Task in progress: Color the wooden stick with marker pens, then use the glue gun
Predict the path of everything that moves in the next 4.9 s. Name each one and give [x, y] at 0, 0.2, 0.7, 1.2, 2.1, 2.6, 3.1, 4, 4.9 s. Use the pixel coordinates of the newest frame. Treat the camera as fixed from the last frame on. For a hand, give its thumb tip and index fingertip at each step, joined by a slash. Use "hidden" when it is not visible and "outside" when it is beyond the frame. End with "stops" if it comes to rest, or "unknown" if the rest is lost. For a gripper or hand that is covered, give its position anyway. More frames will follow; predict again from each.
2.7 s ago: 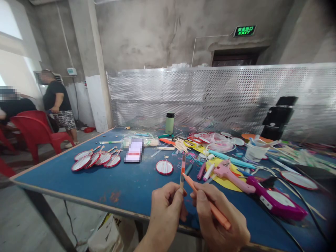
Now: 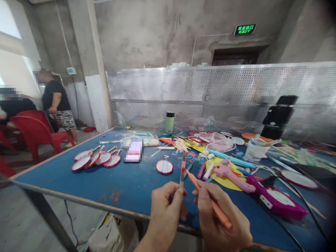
right hand: [201, 190]/[199, 185] [199, 190]/[197, 184] [199, 194]/[195, 189] [199, 194]/[195, 191] [200, 194]/[197, 191] [199, 193]/[196, 188] [198, 189]/[195, 185] [201, 190]/[198, 183] [198, 191]/[194, 185]

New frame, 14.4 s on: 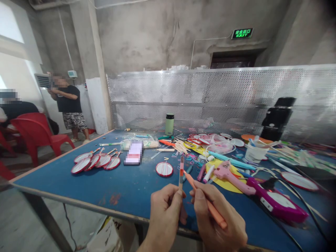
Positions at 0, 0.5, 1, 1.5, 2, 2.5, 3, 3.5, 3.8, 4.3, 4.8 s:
orange marker pen: [205, 200] [206, 200] [206, 202] [204, 199] [205, 203] [205, 202] [226, 206] [195, 164] [195, 176] hidden hidden
teal marker pen: [190, 169] [190, 169] [190, 169] [190, 169] [190, 169] [190, 169] [190, 169] [186, 173] [199, 171] stops
right hand: [198, 192]/[194, 186] [199, 192]/[196, 187] [199, 194]/[196, 187] [197, 193]/[194, 187] [198, 194]/[194, 187] [199, 196]/[195, 188] [226, 201]/[215, 185] [195, 172]/[195, 175] [198, 169]/[195, 170] [186, 179]/[187, 181] [191, 172]/[191, 177]

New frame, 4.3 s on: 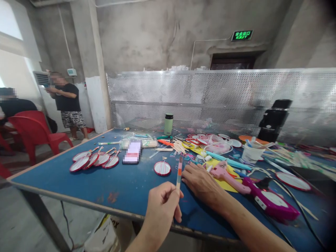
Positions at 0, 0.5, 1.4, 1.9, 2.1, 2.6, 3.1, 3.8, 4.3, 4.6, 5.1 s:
left hand: [180, 189]/[183, 200] [179, 186]/[183, 197] [186, 192]/[182, 207] [186, 193]/[186, 206] [185, 191]/[187, 200] [185, 187]/[185, 201] [184, 190]/[185, 203] stops
right hand: [183, 178]/[185, 180] [188, 171]/[188, 176] [182, 188]/[183, 198] [192, 182]/[193, 194] [205, 170]/[204, 178] [183, 183]/[183, 190] [216, 166]/[215, 170] [204, 163]/[202, 168] [206, 164]/[200, 165] [201, 159]/[196, 160] [204, 160]/[203, 165]

